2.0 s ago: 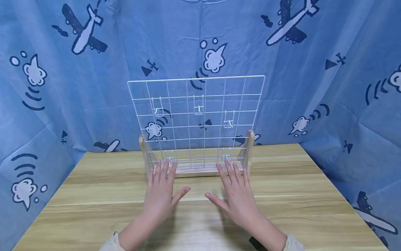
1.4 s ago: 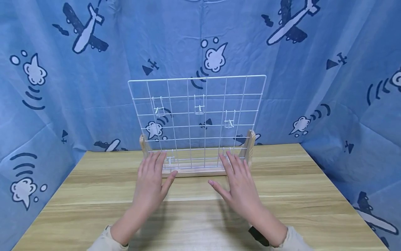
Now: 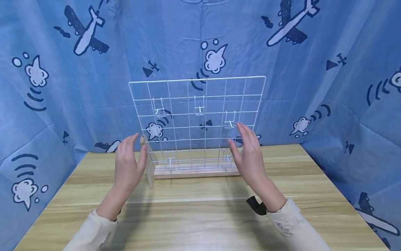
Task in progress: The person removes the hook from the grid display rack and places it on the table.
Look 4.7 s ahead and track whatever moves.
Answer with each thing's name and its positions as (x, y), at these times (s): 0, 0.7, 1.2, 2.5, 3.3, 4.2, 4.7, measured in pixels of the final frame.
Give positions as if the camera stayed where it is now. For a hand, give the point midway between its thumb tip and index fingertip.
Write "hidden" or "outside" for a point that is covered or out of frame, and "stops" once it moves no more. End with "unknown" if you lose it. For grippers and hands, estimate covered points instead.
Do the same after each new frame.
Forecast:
right hand: (239, 132) (237, 126) (237, 125) (237, 124) (237, 121) (241, 121) (245, 126)

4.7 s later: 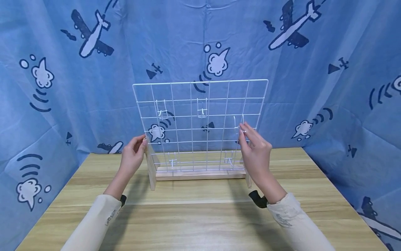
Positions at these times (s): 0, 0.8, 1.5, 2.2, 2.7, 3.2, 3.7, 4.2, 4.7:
white wire hook: (239, 125) (237, 132) (232, 144) (224, 154) (221, 161) (219, 169) (219, 178) (223, 183) (224, 186)
right hand: (247, 128) (246, 136) (241, 150) (234, 160) (231, 168) (229, 175) (230, 182) (233, 187) (235, 189)

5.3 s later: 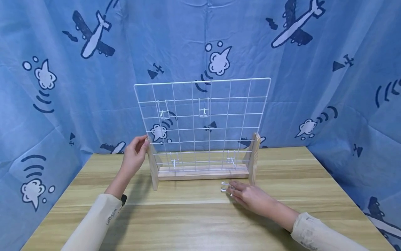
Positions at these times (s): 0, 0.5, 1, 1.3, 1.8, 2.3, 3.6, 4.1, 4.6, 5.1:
white wire hook: (227, 188) (227, 190) (228, 193) (228, 194) (231, 197) stops
right hand: (237, 192) (234, 198) (235, 202) (234, 201) (233, 189) (238, 176) (241, 164) (239, 162) (238, 160) (240, 158)

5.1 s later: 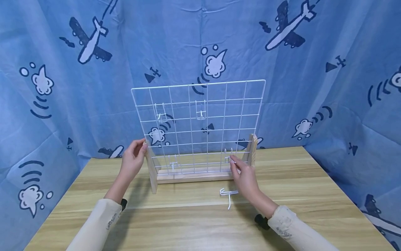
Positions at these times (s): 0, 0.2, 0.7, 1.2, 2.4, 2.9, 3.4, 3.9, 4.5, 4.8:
white wire hook: (229, 158) (230, 157) (229, 157) (220, 162) (207, 176) (204, 182) (204, 187) (205, 190) stops
right hand: (237, 159) (238, 159) (238, 159) (230, 164) (216, 179) (214, 185) (213, 188) (214, 191) (214, 193) (214, 195)

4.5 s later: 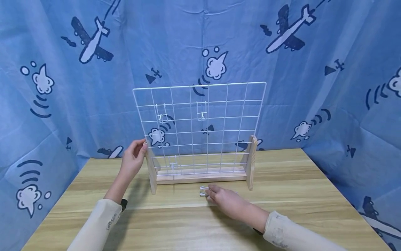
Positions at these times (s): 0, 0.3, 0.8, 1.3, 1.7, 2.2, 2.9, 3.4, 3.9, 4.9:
right hand: (214, 194) (214, 195) (213, 200) (211, 206) (212, 208) (212, 204) (213, 181) (214, 162) (214, 140) (208, 119)

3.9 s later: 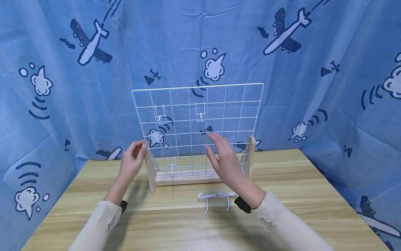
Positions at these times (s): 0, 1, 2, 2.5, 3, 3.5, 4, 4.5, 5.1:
white wire hook: (200, 115) (200, 115) (197, 114) (196, 111) (197, 108) (199, 110) (200, 115) (202, 123) (203, 133)
right hand: (213, 141) (206, 119) (204, 115) (204, 114) (206, 111) (208, 113) (210, 118) (212, 126) (212, 138)

